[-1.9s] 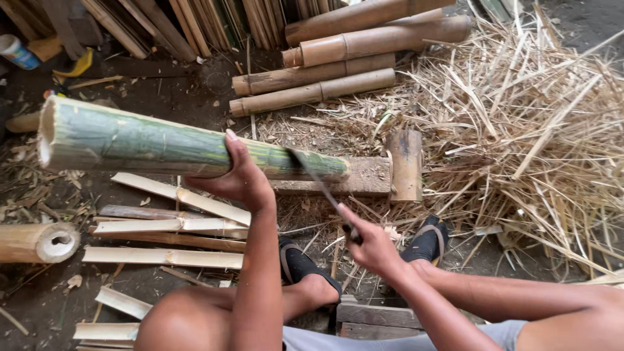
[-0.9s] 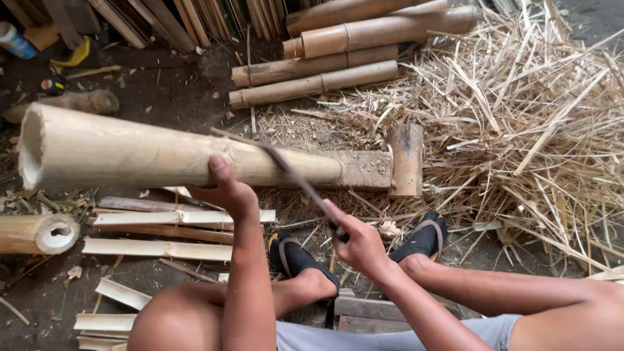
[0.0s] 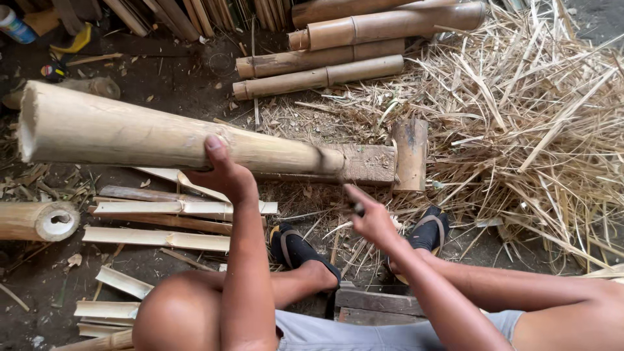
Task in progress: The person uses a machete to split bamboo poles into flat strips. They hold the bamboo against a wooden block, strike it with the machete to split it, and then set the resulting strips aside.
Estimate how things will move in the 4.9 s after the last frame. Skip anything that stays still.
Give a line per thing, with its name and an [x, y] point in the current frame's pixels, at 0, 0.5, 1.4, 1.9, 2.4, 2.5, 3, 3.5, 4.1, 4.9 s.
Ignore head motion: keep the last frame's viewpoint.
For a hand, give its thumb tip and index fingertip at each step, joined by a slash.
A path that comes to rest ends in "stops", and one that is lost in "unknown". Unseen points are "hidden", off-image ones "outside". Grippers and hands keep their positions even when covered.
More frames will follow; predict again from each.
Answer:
machete with black wrapped handle: [341, 180] [348, 177] [348, 175] [356, 179] [357, 179] [360, 187] [335, 188] [351, 177] [328, 179] [353, 178]
left hand: [210, 141]/[175, 151] [208, 134]/[167, 149] [207, 132]/[170, 148] [219, 127]/[171, 151] [219, 142]/[178, 147] [227, 145]/[195, 129] [207, 148]/[186, 144] [211, 145]/[185, 143] [210, 140]/[173, 148] [207, 132]/[166, 153]
right hand: [356, 215]/[350, 183] [351, 219]/[349, 186] [351, 220]/[350, 188] [361, 217]/[359, 187] [368, 217]/[370, 189] [373, 221]/[374, 191] [348, 221]/[343, 184] [355, 221]/[353, 191] [350, 221]/[343, 190] [355, 218]/[356, 189]

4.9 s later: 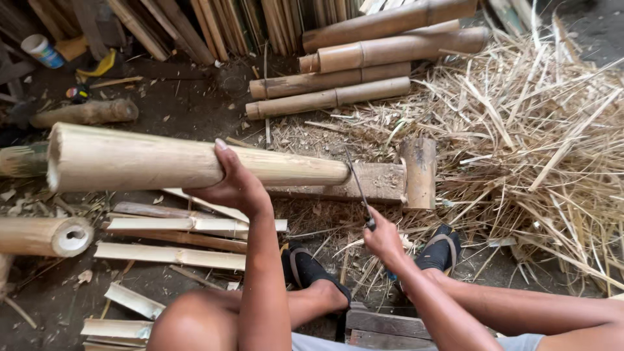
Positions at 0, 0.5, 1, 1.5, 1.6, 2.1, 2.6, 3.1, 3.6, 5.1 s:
long scraped bamboo pole: [197, 164] [192, 166] [190, 157] [192, 157] [192, 161] [194, 154] [193, 147] [194, 145] [198, 133] [289, 85]
machete with black wrapped handle: [359, 188] [358, 192] [333, 190] [359, 186] [359, 185] [358, 183] [341, 184] [314, 182] [333, 183] [376, 206]
left hand: [221, 142]/[181, 162] [229, 152]/[195, 151] [222, 155]/[208, 144] [218, 152]/[205, 143] [216, 155]/[206, 141] [224, 155]/[211, 133] [229, 138]/[201, 140] [231, 134]/[195, 142] [239, 128]/[190, 138] [331, 123]/[299, 100]
right hand: [361, 228]/[363, 198] [368, 224]/[368, 197] [352, 225]/[350, 191] [358, 223]/[359, 195] [363, 223]/[361, 194] [369, 225]/[363, 194] [355, 225]/[351, 192] [349, 216]/[344, 185] [357, 221]/[355, 189] [377, 235]/[378, 221]

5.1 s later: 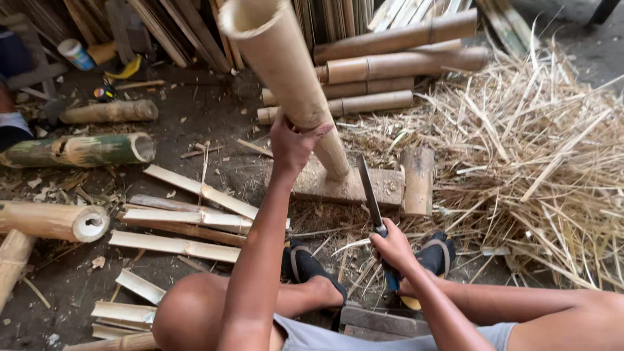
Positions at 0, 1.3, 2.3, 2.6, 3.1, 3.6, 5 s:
long scraped bamboo pole: [295, 88] [334, 127] [336, 140] [338, 140] [337, 139] [343, 141] [348, 53]
machete with black wrapped handle: [373, 208] [345, 132] [345, 154] [346, 153] [343, 152] [353, 164] [340, 83]
short thick bamboo piece: [418, 180] [418, 180] [418, 180] [418, 180] [418, 180] [418, 180] [405, 171]
left hand: [330, 123]/[304, 102] [319, 128]/[325, 123] [340, 161]/[330, 123] [342, 156]/[328, 123] [337, 162]/[330, 124] [375, 47]/[348, 39] [363, 139]/[357, 138]
right hand: [372, 235]/[374, 222] [364, 215]/[377, 209] [372, 231]/[387, 218] [373, 230]/[388, 220] [376, 231]/[390, 219] [380, 231]/[392, 222] [418, 181]/[403, 185]

